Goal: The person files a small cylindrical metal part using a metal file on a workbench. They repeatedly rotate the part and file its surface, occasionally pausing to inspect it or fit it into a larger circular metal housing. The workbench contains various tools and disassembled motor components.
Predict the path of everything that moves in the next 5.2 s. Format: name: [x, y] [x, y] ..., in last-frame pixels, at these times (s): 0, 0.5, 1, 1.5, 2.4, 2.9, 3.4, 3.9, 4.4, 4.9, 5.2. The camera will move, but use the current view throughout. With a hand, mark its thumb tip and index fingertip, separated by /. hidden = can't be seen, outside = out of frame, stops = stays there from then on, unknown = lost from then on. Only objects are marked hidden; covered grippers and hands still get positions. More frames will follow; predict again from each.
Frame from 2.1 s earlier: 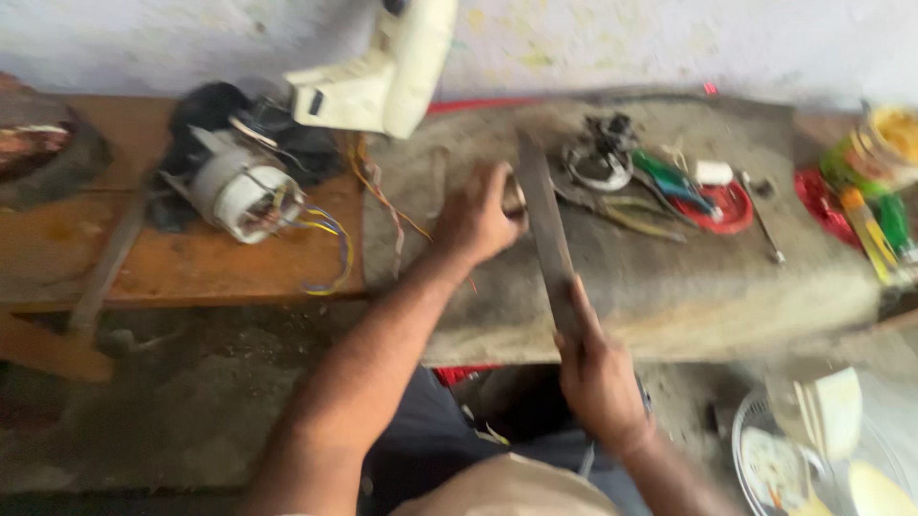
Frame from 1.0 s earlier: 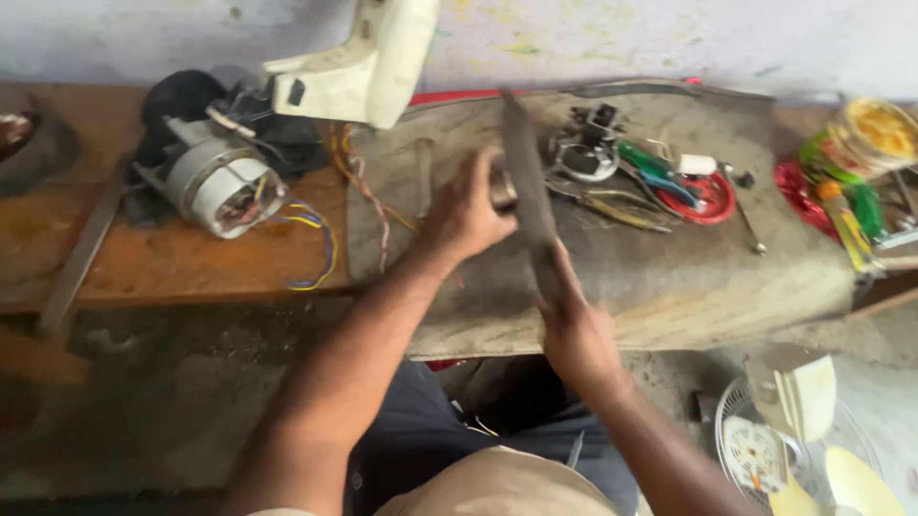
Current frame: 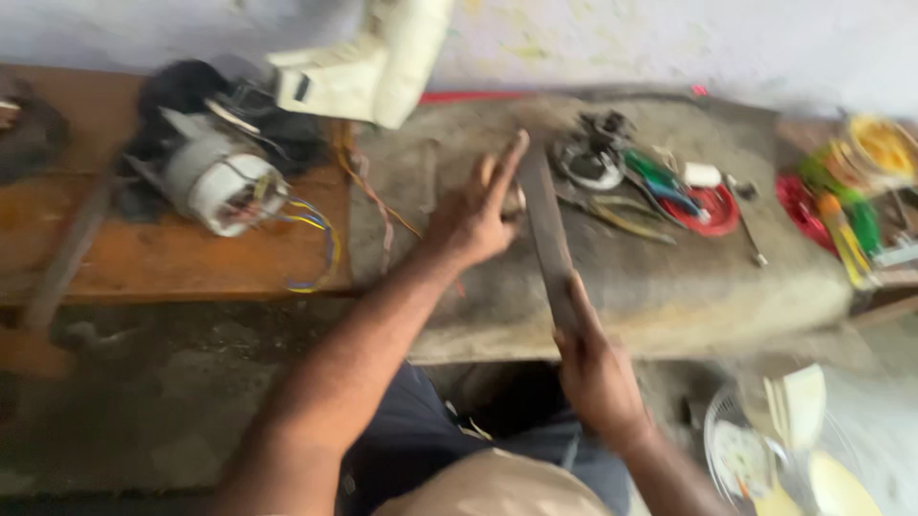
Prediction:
long flat metal file: [556, 275] [563, 313] [623, 186] [587, 297] [532, 190] [514, 174] [526, 186] [533, 168] [537, 197] [537, 210] [547, 250]
cylindrical metal rotor with shaft: [506, 201] [503, 202] [513, 199] [511, 201] [504, 206] [493, 203] [506, 215] [512, 202] [513, 216] [496, 214] [488, 187]
left hand: [519, 227]/[523, 146] [522, 203]/[543, 169] [529, 224]/[525, 186] [525, 225]/[509, 175] [511, 211]/[510, 186] [512, 223]/[502, 164] [519, 236]/[508, 145] [510, 207]/[542, 180] [526, 236]/[518, 166] [525, 228]/[497, 129] [518, 216]/[481, 119]
right hand: [561, 328]/[575, 268] [564, 355]/[581, 297] [608, 279]/[638, 225] [598, 360]/[611, 310] [539, 256]/[554, 202] [530, 242]/[540, 185] [536, 244]/[548, 188] [534, 224]/[551, 174] [541, 254]/[557, 202] [551, 278]/[561, 221] [563, 317]/[569, 257]

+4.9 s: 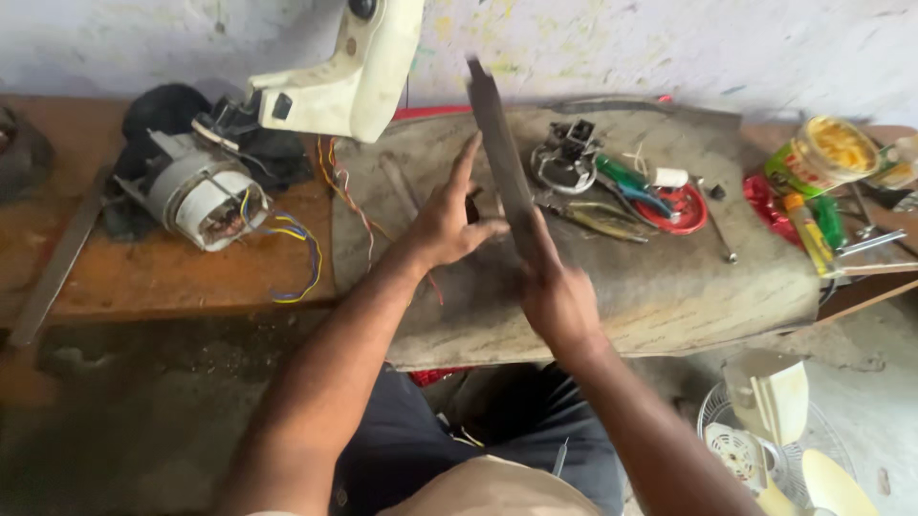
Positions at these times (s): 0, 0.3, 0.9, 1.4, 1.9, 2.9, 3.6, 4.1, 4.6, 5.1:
long flat metal file: [516, 204] [528, 243] [528, 264] [542, 271] [541, 299] [570, 299] [567, 311] [516, 189] [530, 168] [532, 174]
cylindrical metal rotor with shaft: [476, 209] [468, 183] [474, 199] [484, 187] [480, 184] [471, 204] [479, 215] [498, 233] [505, 224] [498, 202]
left hand: [506, 222]/[473, 125] [498, 210]/[457, 115] [484, 170]/[464, 113] [501, 213]/[464, 78] [478, 185]/[506, 147] [494, 235]/[465, 174] [498, 244]/[493, 215] [507, 267]/[495, 222] [501, 232]/[500, 210] [506, 206]/[513, 189]
right hand: [533, 270]/[540, 214] [547, 308]/[549, 249] [545, 318]/[552, 261] [553, 318]/[567, 262] [553, 348]/[563, 288] [585, 375]/[599, 321] [584, 385]/[594, 333] [535, 267]/[548, 211] [539, 253]/[558, 197] [536, 234]/[550, 183]

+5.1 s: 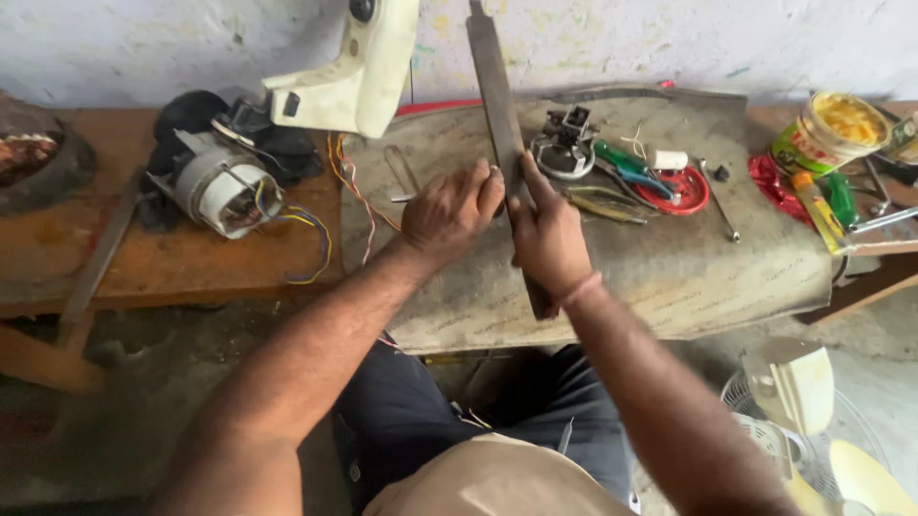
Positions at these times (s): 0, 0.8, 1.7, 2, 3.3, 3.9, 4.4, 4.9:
long flat metal file: [509, 158] [531, 272] [495, 156] [553, 236] [521, 228] [479, 132] [498, 157] [491, 169]
cylindrical metal rotor with shaft: [480, 186] [482, 199] [459, 180] [461, 181] [478, 189] [469, 196] [473, 181] [455, 185]
left hand: [489, 191]/[493, 173] [482, 218]/[460, 186] [461, 193]/[460, 169] [471, 204]/[460, 159] [494, 207]/[481, 179] [490, 196]/[481, 191] [480, 205]/[470, 160] [464, 194]/[471, 174]
right hand: [517, 214]/[528, 166] [547, 318]/[553, 262] [504, 196]/[509, 155] [560, 293]/[576, 243] [535, 280]/[543, 230] [505, 216]/[512, 162] [516, 233]/[527, 179] [507, 241]/[515, 186]

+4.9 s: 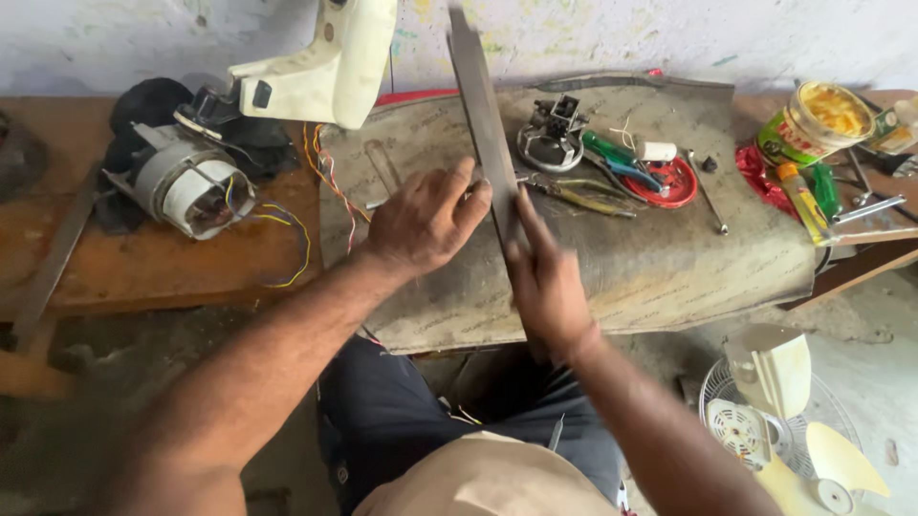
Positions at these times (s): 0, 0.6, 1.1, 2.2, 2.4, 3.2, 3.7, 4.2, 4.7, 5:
long flat metal file: [499, 179] [510, 151] [541, 148] [537, 235] [537, 259] [575, 288] [561, 308] [493, 177] [490, 140] [507, 190]
cylindrical metal rotor with shaft: [462, 195] [479, 190] [509, 198] [485, 198] [482, 192] [475, 204] [482, 209] [468, 205] [471, 187] [477, 199]
left hand: [471, 203]/[478, 184] [500, 212]/[482, 173] [532, 216]/[511, 185] [498, 209]/[509, 194] [498, 208]/[505, 193] [492, 227]/[484, 192] [496, 217]/[483, 205] [499, 213]/[482, 210] [501, 195]/[490, 188] [486, 218]/[466, 172]
right hand: [513, 254]/[523, 197] [530, 249]/[545, 190] [551, 247]/[570, 190] [545, 299]/[558, 243] [545, 307]/[555, 255] [585, 358]/[599, 306] [585, 380]/[594, 330] [525, 257]/[530, 205] [520, 233]/[529, 178] [528, 269]/[539, 213]

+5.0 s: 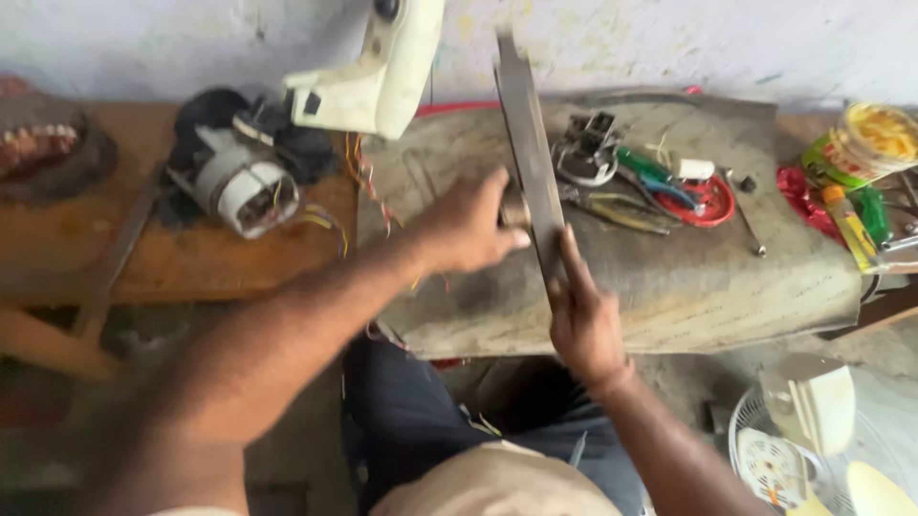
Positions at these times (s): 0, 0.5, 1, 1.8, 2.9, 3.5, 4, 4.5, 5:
cylindrical metal rotor with shaft: [512, 212] [498, 199] [450, 191] [538, 147] [544, 159] [532, 156] [527, 158] [555, 170] [540, 153]
round metal motor end housing: [585, 152] [585, 152] [585, 152] [637, 86] [591, 82] [572, 95] [573, 87] [602, 89] [550, 88]
left hand: [521, 230]/[503, 186] [502, 202]/[504, 182] [475, 218]/[444, 177] [527, 134]/[546, 145] [531, 137]/[548, 165] [549, 175]/[524, 143] [545, 171]/[527, 148] [541, 114]/[525, 115] [510, 121]/[516, 116]
right hand: [559, 282]/[573, 227] [552, 274]/[561, 226] [539, 237]/[555, 194] [677, 81]/[637, 87] [594, 112]/[574, 109] [572, 132]/[560, 116] [574, 131]/[557, 116] [586, 120]/[561, 128] [587, 96]/[598, 98]

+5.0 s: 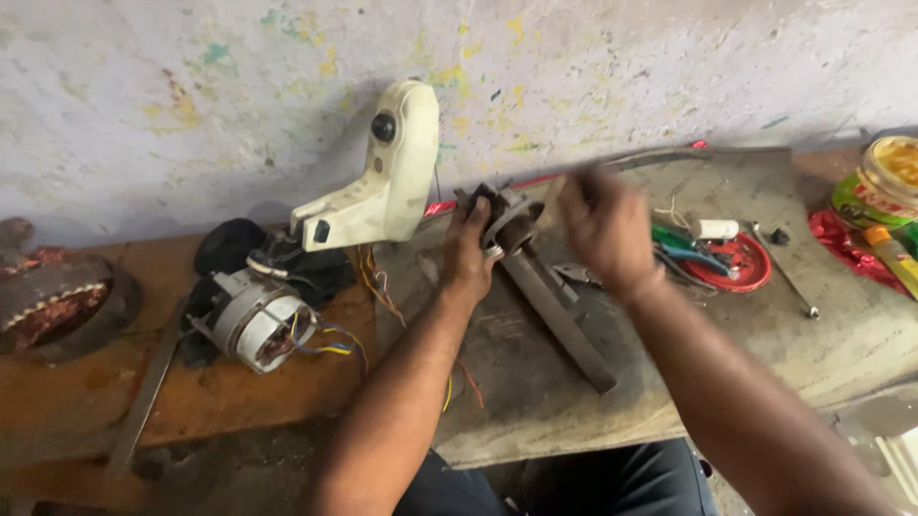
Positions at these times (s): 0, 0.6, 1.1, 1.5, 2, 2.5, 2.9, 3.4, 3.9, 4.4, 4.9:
cylindrical metal rotor with shaft: [516, 229] [518, 239] [523, 237] [531, 236] [529, 242] [525, 239] [523, 240] [530, 245] stops
round metal motor end housing: [503, 214] [509, 222] [515, 216] [521, 217] [518, 222] [516, 221] [513, 221] [519, 222] stops
left hand: [479, 206]/[485, 196] [479, 204]/[496, 197] [481, 207]/[497, 200] [486, 205]/[507, 200] [488, 205]/[505, 198] [482, 208]/[503, 202] [480, 206]/[500, 199] [485, 207]/[504, 199] [491, 208]/[509, 198] stops
right hand: [549, 185]/[562, 181] [540, 227]/[520, 256] [507, 260]/[537, 231] [554, 222]/[519, 254] [508, 261]/[538, 237] [526, 244]/[531, 245] [526, 243]/[535, 247] [516, 268]/[547, 240] [525, 262]/[559, 236] [545, 243]/[563, 240] [554, 231]/[523, 251]

